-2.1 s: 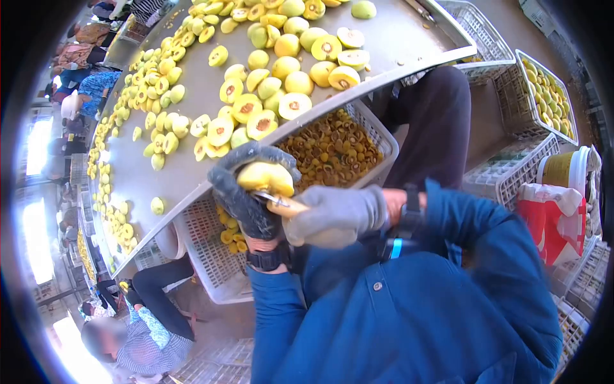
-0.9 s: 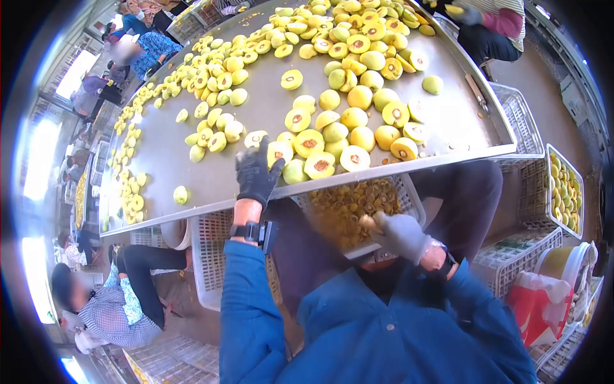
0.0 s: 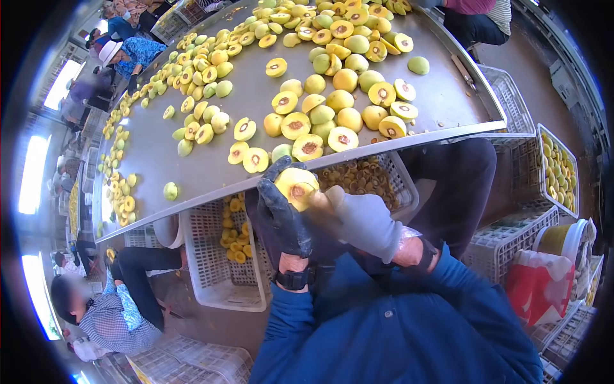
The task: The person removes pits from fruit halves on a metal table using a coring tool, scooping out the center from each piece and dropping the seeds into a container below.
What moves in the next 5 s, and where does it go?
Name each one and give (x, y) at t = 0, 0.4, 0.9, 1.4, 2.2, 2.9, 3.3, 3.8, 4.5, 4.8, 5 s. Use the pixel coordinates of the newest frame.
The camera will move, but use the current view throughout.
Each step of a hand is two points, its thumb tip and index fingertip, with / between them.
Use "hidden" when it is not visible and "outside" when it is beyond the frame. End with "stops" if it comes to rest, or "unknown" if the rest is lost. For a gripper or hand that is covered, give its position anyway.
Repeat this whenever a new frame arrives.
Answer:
wooden-handled coring tool: (318, 200) (327, 203) (336, 207) (355, 195) (362, 204) (333, 159) (339, 192) (343, 208) (345, 210) (348, 203) (375, 190)
yellow peach half: (296, 187) (312, 188) (323, 189) (313, 178) hidden hidden hidden hidden hidden hidden hidden
yellow peach half: (296, 126) (296, 126) (296, 126) (296, 126) (296, 126) (316, 175) (320, 183) (331, 187) (342, 186) (331, 175) (318, 176)
left hand: (268, 191)/(281, 171) (279, 195)/(292, 173) (290, 178)/(301, 163) (280, 167)/(306, 155) (290, 138)/(279, 122) (310, 157)/(314, 148) (296, 178)/(319, 165) (306, 178)/(330, 162) (314, 168)/(347, 170) (291, 161)/(335, 152) (297, 169)/(309, 158)
right hand: (319, 210)/(334, 206) (329, 219)/(344, 212) (337, 228)/(336, 230) (350, 210)/(354, 205) (369, 212)/(375, 205) (333, 175)/(341, 161) (342, 209)/(354, 200) (340, 230)/(340, 227) (342, 234)/(350, 243) (366, 222)/(369, 238) (376, 198)/(386, 195)

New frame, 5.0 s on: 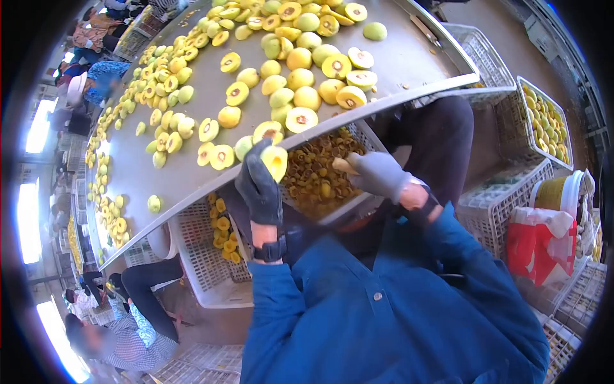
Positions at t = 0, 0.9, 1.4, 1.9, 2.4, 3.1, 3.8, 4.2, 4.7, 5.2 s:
wooden-handled coring tool: (342, 165) (330, 179) (278, 171) (291, 187) (299, 206) (341, 168) (338, 183) (326, 135) (306, 151) (304, 181)
orange-yellow peach half: (229, 117) (220, 111) (253, 166) (266, 175) (280, 181) (267, 171) hidden hidden hidden hidden
yellow peach half: (237, 93) (237, 93) (237, 93) (237, 93) (237, 93) (237, 93) (237, 88) (251, 101) (273, 164) (280, 171)
left hand: (248, 159)/(263, 145) (227, 118)/(220, 105) (248, 168)/(243, 154) (250, 172)/(260, 157) (262, 174)/(280, 159) (258, 170)/(259, 160) (245, 104)/(232, 82) (261, 115)/(249, 84) (283, 156)/(256, 139) (260, 169)/(270, 146)
right hand: (344, 174)/(355, 169) (333, 189)/(337, 178) (284, 189)/(294, 175) (293, 208)/(296, 205) (301, 229)/(309, 233) (343, 178)/(352, 169) (341, 189)/(350, 183) (319, 152)/(321, 139) (297, 170)/(309, 160) (303, 199)/(317, 187)

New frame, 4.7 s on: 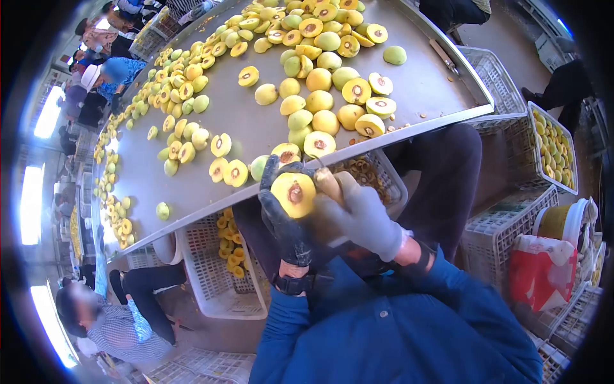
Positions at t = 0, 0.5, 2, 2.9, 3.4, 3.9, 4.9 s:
wooden-handled coring tool: (326, 182) (322, 212) (357, 203) (303, 180) (309, 218) (310, 211) (322, 223)
pale yellow peach half: (236, 173) (236, 173) (236, 173) (275, 195) (286, 208) (284, 197) (310, 205)
left hand: (303, 187)/(276, 166) (281, 201)/(291, 175) (228, 213)/(214, 198) (285, 197)/(260, 174) (298, 233)/(279, 212) (283, 224)/(267, 206) (286, 195)/(308, 169)
right hand: (317, 202)/(328, 191) (319, 229)/(334, 218) (361, 212)/(369, 205) (295, 193)/(295, 199) (310, 231)/(324, 223) (314, 231)/(318, 217) (326, 241)/(327, 231)

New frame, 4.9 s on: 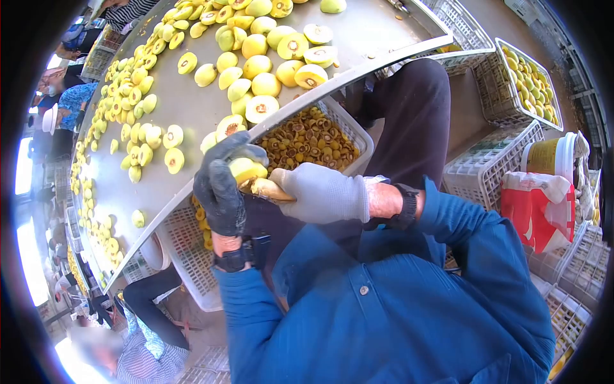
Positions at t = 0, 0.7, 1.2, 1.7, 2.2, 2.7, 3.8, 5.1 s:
wooden-handled coring tool: (269, 188) (280, 176) (313, 164) (265, 164) (243, 181) (252, 190) (290, 156) (248, 158)
pale yellow peach half: (247, 172) (237, 156) hidden hidden hidden hidden hidden hidden
yellow peach half: (174, 160) (174, 160) (174, 160) (179, 159) (217, 185) (226, 183) (223, 171) hidden
yellow peach half: (229, 78) (229, 78) (229, 78) (229, 78) (229, 78) (229, 78) (229, 78) (217, 154)
left hand: (205, 165)/(236, 134) (198, 158)/(219, 132) (165, 219)/(156, 215) (182, 160)/(168, 147) (212, 194)/(196, 177) (191, 179)/(197, 152) (189, 166)/(203, 143) (190, 138)/(205, 124)
right hand: (276, 207)/(277, 196) (292, 187)/(297, 190) (319, 172)/(327, 163) (268, 177)/(274, 164) (245, 192)/(253, 178) (258, 204)/(266, 190) (301, 170)/(304, 165) (254, 173)/(266, 157)

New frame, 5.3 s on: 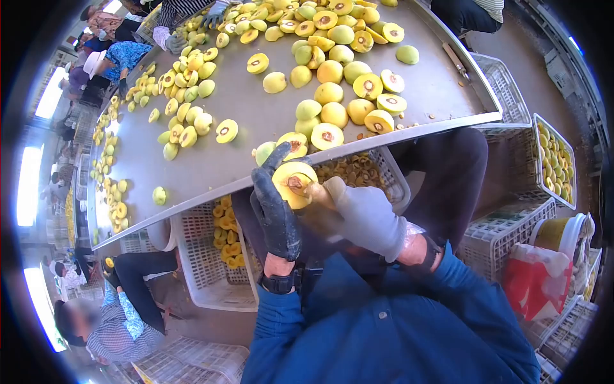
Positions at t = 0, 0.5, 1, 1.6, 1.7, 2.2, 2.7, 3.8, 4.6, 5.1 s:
wooden-handled coring tool: (318, 193) (320, 203) (317, 194) (317, 213) (322, 220) (362, 188) (324, 194) (357, 192) (326, 195) (327, 201)
yellow peach half: (295, 183) (300, 192) (299, 186) (304, 191) (314, 197) (266, 196) (296, 198) hidden hidden hidden
yellow-green peach half: (308, 110) (308, 110) (308, 110) (308, 110) (308, 110) (308, 110) (308, 110) (304, 102) (308, 184) (305, 181)
left hand: (274, 173)/(287, 161) (272, 172)/(296, 165) (272, 164)/(296, 164) (270, 182)/(300, 165) (269, 179)/(316, 170) (256, 192)/(255, 180) (276, 189)/(288, 176) (315, 97)/(310, 91) (302, 192)/(295, 172) (282, 182)/(300, 159)
right hand: (316, 210)/(333, 199) (320, 221)/(334, 209) (321, 210)/(327, 202) (321, 239)/(324, 251) (327, 238)/(329, 258) (364, 198)/(372, 191) (328, 209)/(339, 199) (361, 203)/(367, 196) (328, 215)/(341, 204) (321, 222)/(317, 222)

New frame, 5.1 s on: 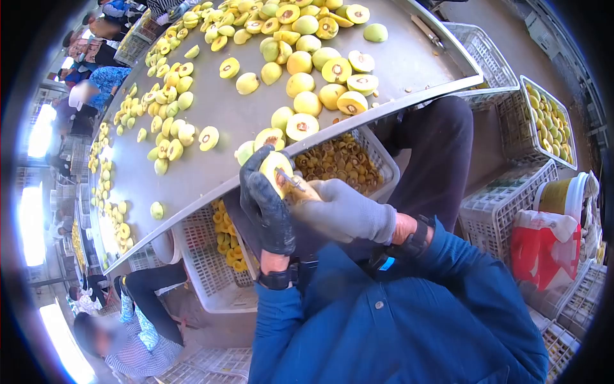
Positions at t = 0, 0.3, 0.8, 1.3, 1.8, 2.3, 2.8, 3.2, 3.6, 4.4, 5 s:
wooden-handled coring tool: (302, 189) (301, 190) (304, 197) (302, 196) (324, 191) (342, 175) (344, 174) (305, 155) (297, 168) (304, 202) (307, 210)
yellow-green peach half: (276, 173) (275, 173) (293, 175) (282, 178) (261, 172) hidden hidden hidden hidden hidden hidden
pale yellow peach half: (272, 73) (272, 73) (272, 73) (272, 73) (272, 73) (272, 73) (275, 72) (259, 129) (272, 157) (277, 185) (290, 190)
left hand: (249, 177)/(268, 153) (232, 167)/(280, 149) (278, 148)/(301, 166) (248, 151)/(290, 162) (225, 159)/(262, 146) (193, 185)/(184, 177) (281, 78)/(271, 59) (262, 120)/(259, 112) (282, 144)/(270, 137) (276, 166)/(275, 160) (285, 174)/(275, 165)
right hand: (297, 211)/(297, 212) (303, 214)/(303, 206) (304, 209)/(307, 205) (302, 219)/(307, 226) (334, 204)/(339, 198) (348, 186)/(355, 175) (348, 183)/(356, 175) (310, 174)/(316, 160) (298, 191)/(309, 174) (300, 228)/(298, 216) (312, 234)/(321, 238)

